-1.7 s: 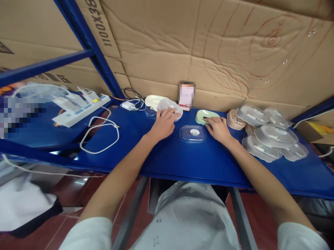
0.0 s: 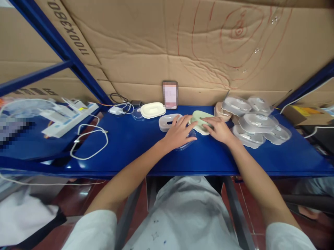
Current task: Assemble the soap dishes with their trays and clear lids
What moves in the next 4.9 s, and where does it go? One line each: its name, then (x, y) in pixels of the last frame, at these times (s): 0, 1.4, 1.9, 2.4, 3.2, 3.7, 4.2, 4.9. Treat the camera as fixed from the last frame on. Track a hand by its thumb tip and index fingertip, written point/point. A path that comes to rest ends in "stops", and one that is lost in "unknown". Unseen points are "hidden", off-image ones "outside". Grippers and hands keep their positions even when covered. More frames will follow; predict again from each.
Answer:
green soap dish frame: (201, 121) (192, 128) (196, 127) (193, 125) (192, 123) (203, 113) stops
clear soap dish lid: (187, 140) (190, 118) (196, 124) (193, 121) (192, 119) (203, 109) stops
gray soap dish frame: (169, 122) (169, 122) (169, 122) (169, 122) (169, 122) (175, 126) (196, 122) (180, 127)
cream soap tray: (153, 110) (153, 110) (153, 110) (153, 110) (153, 110) (153, 110) (176, 126) (181, 130)
cream soap tray: (202, 129) (190, 134) (196, 132) (194, 129) (193, 128) hidden hidden hidden
left hand: (196, 138)/(197, 123) (188, 119)/(187, 115) (194, 137)/(197, 130) (192, 132)/(194, 123) (186, 127)/(190, 119) (171, 119)/(175, 116) (170, 133)/(172, 128) (175, 134)/(176, 125)
right hand: (203, 125)/(200, 121) (196, 136)/(191, 134) (204, 127)/(198, 119) (199, 130)/(196, 118) (199, 127)/(196, 116) (191, 135)/(187, 122) (198, 126)/(195, 123) (189, 133)/(182, 128)

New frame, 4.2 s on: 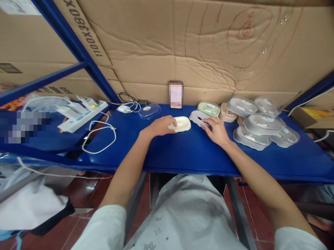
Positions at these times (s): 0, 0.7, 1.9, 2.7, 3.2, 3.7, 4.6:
green soap dish frame: (208, 110) (208, 110) (208, 110) (208, 110) (203, 119) (197, 120) (201, 112)
clear soap dish lid: (209, 108) (209, 108) (209, 108) (208, 107) (204, 116) (208, 110) (218, 110)
gray soap dish frame: (200, 119) (185, 123) (187, 127) (174, 122) (153, 114) (156, 116) (164, 113)
clear soap dish lid: (149, 111) (149, 111) (187, 121) (174, 118) (153, 111) (143, 110) (143, 111)
cream soap tray: (180, 124) (186, 128) (188, 132) (176, 127) (156, 120) (159, 121) (158, 129)
cream soap tray: hidden hidden hidden hidden (202, 124) (198, 126) (195, 132)
left hand: (174, 131)/(176, 126) (179, 132)/(181, 123) (184, 129)/(185, 120) (171, 127)/(169, 119) (161, 118)/(154, 107) (157, 110)/(154, 105) (168, 116)/(171, 112)
right hand: (202, 124)/(200, 121) (193, 132)/(186, 126) (196, 133)/(194, 120) (200, 126)/(202, 111) (199, 125)/(202, 114) (203, 120)/(201, 116) (217, 115)/(213, 105)

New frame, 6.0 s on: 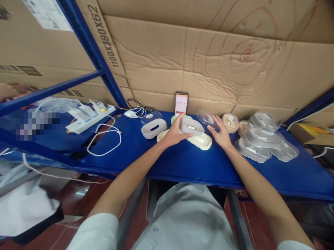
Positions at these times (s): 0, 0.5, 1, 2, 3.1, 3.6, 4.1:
gray soap dish frame: (192, 127) (192, 129) (198, 127) (191, 122) (191, 122) (191, 122) (188, 119)
clear soap dish lid: (206, 117) (212, 121) stops
cream soap tray: (192, 132) (188, 135) (176, 119) (166, 122) stops
gray soap dish frame: (264, 138) (264, 138) (264, 138) (207, 127) (197, 132) (200, 131) (206, 120)
clear soap dish lid: (264, 135) (264, 135) (264, 135) (208, 123) (197, 129) (199, 129) (215, 120)
left hand: (194, 136)/(186, 112) (195, 137)/(189, 115) (178, 125)/(174, 110) (198, 140)/(199, 126) (186, 110)/(180, 100) (186, 111)/(182, 106) (186, 127)/(187, 120)
right hand: (207, 127)/(209, 116) (197, 138)/(193, 132) (201, 133)/(197, 129) (214, 133)/(211, 125) (202, 134)/(200, 126) (202, 134)/(199, 126) (212, 128)/(209, 121)

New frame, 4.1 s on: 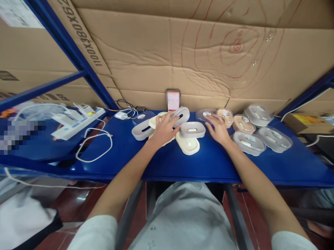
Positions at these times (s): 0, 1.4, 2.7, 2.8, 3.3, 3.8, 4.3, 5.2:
gray soap dish frame: (179, 117) (171, 122) stops
cream soap tray: hidden (196, 140) (189, 137) stops
gray soap dish frame: (248, 144) hidden (215, 142) (212, 132) (187, 109) (177, 115) stops
cream soap tray: hidden hidden (218, 147) (218, 147) (218, 147) (220, 145) (208, 114) (205, 107)
peach soap dish frame: (244, 125) (244, 125) (244, 125) (244, 125) (244, 125) (244, 125) (244, 125) (237, 138)
clear soap dish lid: (244, 122) (244, 122) (244, 122) (244, 122) (244, 122) (244, 122) (244, 122) (236, 134)
left hand: (179, 125)/(179, 118) (189, 136)/(193, 132) (192, 137)/(193, 128) (192, 137)/(192, 128) (187, 132)/(187, 124) (185, 129)/(184, 120) (187, 131)/(188, 121) (186, 130)/(188, 122)

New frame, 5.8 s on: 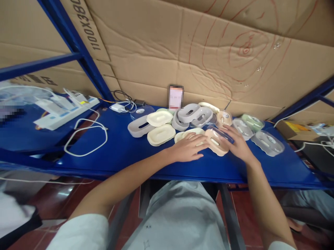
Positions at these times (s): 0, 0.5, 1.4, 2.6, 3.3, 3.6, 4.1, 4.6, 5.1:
peach soap dish frame: (217, 142) (207, 140) (150, 107) stops
clear soap dish lid: (221, 134) (214, 138) stops
cream soap tray: (216, 149) (208, 149) (204, 136) (190, 107) stops
gray soap dish frame: (242, 129) (242, 129) (242, 129) (242, 129) (232, 134) (239, 138) stops
left hand: (202, 154)/(209, 147) (203, 152)/(207, 144) (152, 110)/(151, 107) (188, 128)/(191, 122) (188, 129)/(189, 128) (188, 129)/(189, 129) (188, 130)/(188, 132) stops
right hand: (220, 139)/(218, 130) (210, 154)/(206, 146) (210, 150)/(205, 143) (240, 126)/(247, 121) (238, 131)/(239, 130) (221, 123)/(224, 115) (219, 125)/(217, 123) (222, 123)/(222, 123) (222, 122)/(223, 120)

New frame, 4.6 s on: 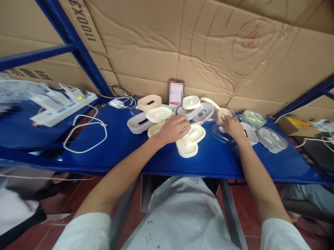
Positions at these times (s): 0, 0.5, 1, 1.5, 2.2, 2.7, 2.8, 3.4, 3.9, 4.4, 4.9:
gray soap dish frame: (250, 134) (250, 134) (241, 133) (252, 121) (228, 111) (228, 111) (228, 111) (228, 111) (228, 111) (228, 111) hidden
gray soap dish frame: (271, 140) (271, 140) (271, 140) (271, 140) (268, 138) (259, 145) (259, 146) (191, 109) (184, 109) (186, 97) (215, 98)
clear soap dish lid: (272, 138) (272, 138) (272, 138) (272, 138) (268, 136) (260, 143) (259, 143) (194, 105) (218, 100) hidden hidden
cream soap tray: hidden hidden hidden hidden hidden hidden hidden hidden (181, 117) (177, 109) (150, 99)
left hand: (189, 127)/(189, 129) (189, 127)/(189, 129) (189, 127)/(188, 129) (189, 128)/(188, 130) (190, 129)/(190, 131) (190, 129)/(189, 131) (190, 128)/(190, 130) (191, 120)/(186, 100) (185, 111)/(178, 99) (178, 105)/(174, 94) (149, 99)/(135, 88)
right hand: (223, 119)/(224, 119) (223, 118)/(224, 115) (241, 122)/(242, 121) (252, 130)/(249, 128) (266, 142)/(274, 134) (256, 149)/(265, 139) (255, 150)/(265, 140) (193, 123)/(195, 104) (206, 103)/(215, 91) (191, 107)/(184, 106) (223, 102)/(223, 94)

